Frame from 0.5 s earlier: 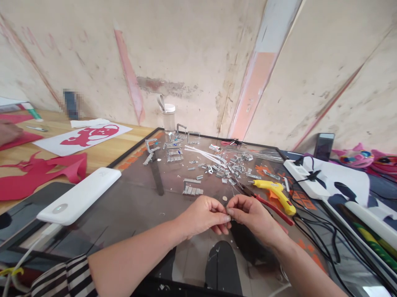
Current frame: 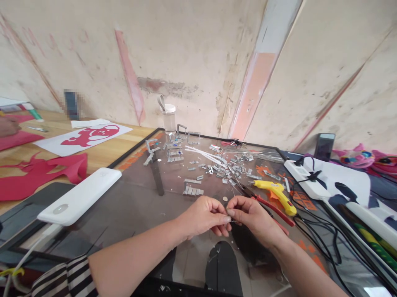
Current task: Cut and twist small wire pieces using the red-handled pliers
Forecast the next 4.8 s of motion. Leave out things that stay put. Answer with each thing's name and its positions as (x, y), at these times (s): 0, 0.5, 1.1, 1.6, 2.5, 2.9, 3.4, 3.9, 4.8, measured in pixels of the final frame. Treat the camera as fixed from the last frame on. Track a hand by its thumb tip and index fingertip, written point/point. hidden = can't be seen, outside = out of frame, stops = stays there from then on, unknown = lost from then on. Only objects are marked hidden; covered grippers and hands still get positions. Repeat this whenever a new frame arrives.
small twisted wire piece: (230, 218) (229, 219) (232, 215) (232, 213) (230, 208) (230, 209) (230, 212) (228, 220) (233, 207)
left hand: (235, 218)/(229, 223) (236, 220)/(228, 225) (231, 206)/(232, 217) (233, 211)/(232, 216) (233, 210)/(228, 212) (232, 210)/(229, 212) (232, 212)/(229, 213) (220, 223)/(227, 221) (227, 209)/(226, 206)
right hand: (228, 210)/(230, 213) (227, 211)/(231, 216) (232, 206)/(234, 210) (236, 201)/(237, 207) (233, 206)/(232, 206) (232, 213)/(234, 215) (233, 215)/(231, 217) (236, 221)/(234, 224) (237, 209)/(238, 212)

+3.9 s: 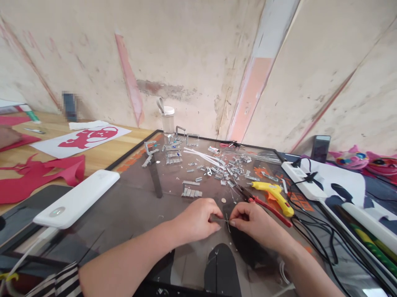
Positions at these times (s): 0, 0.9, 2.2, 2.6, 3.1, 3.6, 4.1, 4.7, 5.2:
red-handled pliers: (257, 201) (257, 201) (257, 201) (257, 201) (257, 201) (252, 202) (253, 199) (259, 192) (277, 174)
small twisted wire piece: (226, 221) (231, 208) (225, 211) (227, 212) (227, 205) (222, 199) (220, 194) stops
left hand: (219, 225)/(225, 223) (225, 211)/(225, 208) (224, 217)/(224, 221) (227, 216)/(226, 217) (229, 207)/(227, 210) (223, 199)/(222, 203) (219, 196)/(219, 196) (218, 192)/(216, 195) (218, 193)/(216, 196)
right hand: (235, 222)/(232, 225) (236, 211)/(236, 213) (228, 212)/(228, 213) (227, 208)/(231, 212) (232, 201)/(233, 207) (260, 213)/(257, 202) (264, 210)/(255, 196) (263, 198)/(255, 193) (278, 194)/(268, 182)

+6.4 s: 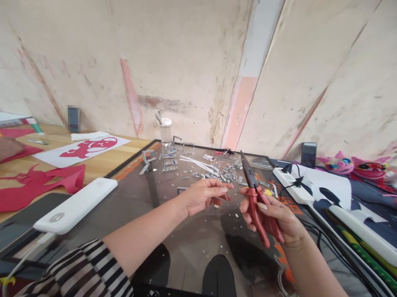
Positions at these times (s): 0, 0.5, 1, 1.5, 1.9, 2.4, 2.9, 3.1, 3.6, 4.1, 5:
red-handled pliers: (256, 193) (278, 180) (279, 180) (242, 204) (227, 207) (227, 210) (226, 212) (226, 213) (226, 213) (228, 209) (232, 201)
small twisted wire piece: (226, 191) (223, 160) (230, 152) (207, 189) (196, 188) (196, 188) (197, 189) (197, 188) (197, 188) (196, 187) (192, 186)
left hand: (228, 192)/(227, 192) (223, 162)/(221, 162) (231, 153)/(229, 153) (207, 187)/(206, 193) (196, 185)/(195, 190) (196, 189)/(195, 193) (195, 190)/(195, 194) (194, 190)/(195, 194) (193, 189)/(196, 192) (192, 189)/(194, 193) (189, 191)/(188, 191)
right hand: (258, 205)/(244, 191) (274, 187)/(269, 173) (276, 186)/(270, 173) (244, 215)/(230, 202) (231, 225)/(226, 223) (229, 230)/(222, 221) (229, 230)/(226, 227) (228, 230)/(227, 227) (230, 230)/(226, 226) (229, 224)/(222, 214) (241, 205)/(230, 186)

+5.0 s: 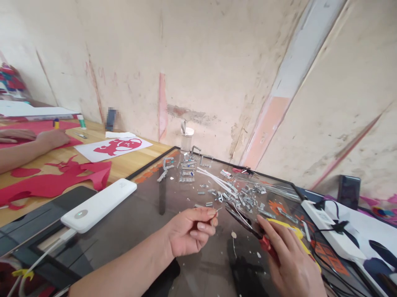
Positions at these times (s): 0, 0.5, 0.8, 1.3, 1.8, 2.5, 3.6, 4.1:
red-handled pliers: (262, 238) (260, 241) (260, 239) (261, 237) (272, 234) (277, 225) (256, 241) (257, 243)
small twisted wire piece: (218, 210) (218, 215) (219, 211) (221, 208) (231, 207) (243, 199) (233, 207) (233, 207)
left hand: (214, 216)/(213, 216) (215, 221)/(213, 222) (220, 211)/(215, 214) (221, 209)/(218, 213) (233, 207)/(229, 210) (246, 200)/(240, 200) (229, 207)/(231, 210) (230, 207)/(234, 211)
right hand: (270, 245)/(259, 218) (269, 246)/(257, 218) (270, 246)/(257, 218) (270, 245)/(259, 220) (284, 242)/(272, 216) (293, 238)/(280, 214) (258, 263)/(248, 242) (256, 263)/(250, 259)

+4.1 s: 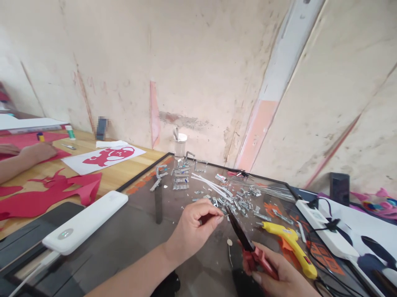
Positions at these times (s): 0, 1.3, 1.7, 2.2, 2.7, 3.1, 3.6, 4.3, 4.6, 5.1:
red-handled pliers: (251, 251) (250, 243) (248, 241) (251, 246) (251, 247) (253, 249) (252, 249) (254, 250) (250, 249) (250, 248)
left hand: (221, 216)/(225, 219) (221, 214)/(220, 219) (220, 217)/(217, 217) (219, 222)/(212, 223) (218, 223)/(215, 222) (218, 221)/(214, 220) (222, 217)/(218, 218) stops
right hand: (250, 273)/(245, 269) (253, 253)/(246, 233) (251, 256)/(243, 232) (258, 251)/(247, 228) (257, 250)/(247, 228) (259, 250)/(251, 228) (256, 249)/(246, 228) (263, 251)/(249, 231) (256, 250)/(245, 229) (254, 254)/(244, 233)

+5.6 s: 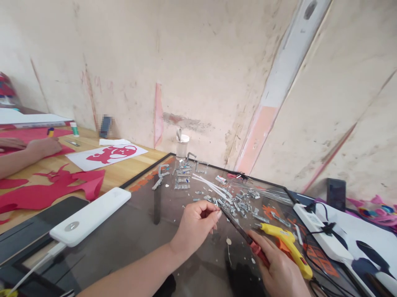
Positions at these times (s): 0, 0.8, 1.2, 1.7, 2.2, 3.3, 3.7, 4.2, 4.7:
red-handled pliers: (251, 243) (264, 236) (278, 250) (273, 257) (275, 251) stops
small twisted wire piece: (221, 211) (226, 220) (233, 239) (234, 241) (235, 244) (237, 269) (237, 270) (236, 271) (232, 257)
left hand: (221, 212)/(220, 217) (227, 216)/(227, 219) (233, 238)/(230, 236) (234, 242)/(233, 233) (236, 246)/(234, 235) (239, 274)/(241, 265) (238, 274)/(239, 267) (230, 273)/(236, 268) (223, 264)/(232, 250)
right hand: (256, 250)/(246, 233) (268, 252)/(259, 232) (285, 262)/(278, 250) (278, 261)/(275, 255) (261, 255)/(257, 250) (241, 274)/(235, 259) (241, 271)/(236, 262) (240, 269)/(239, 270) (242, 271)/(239, 274)

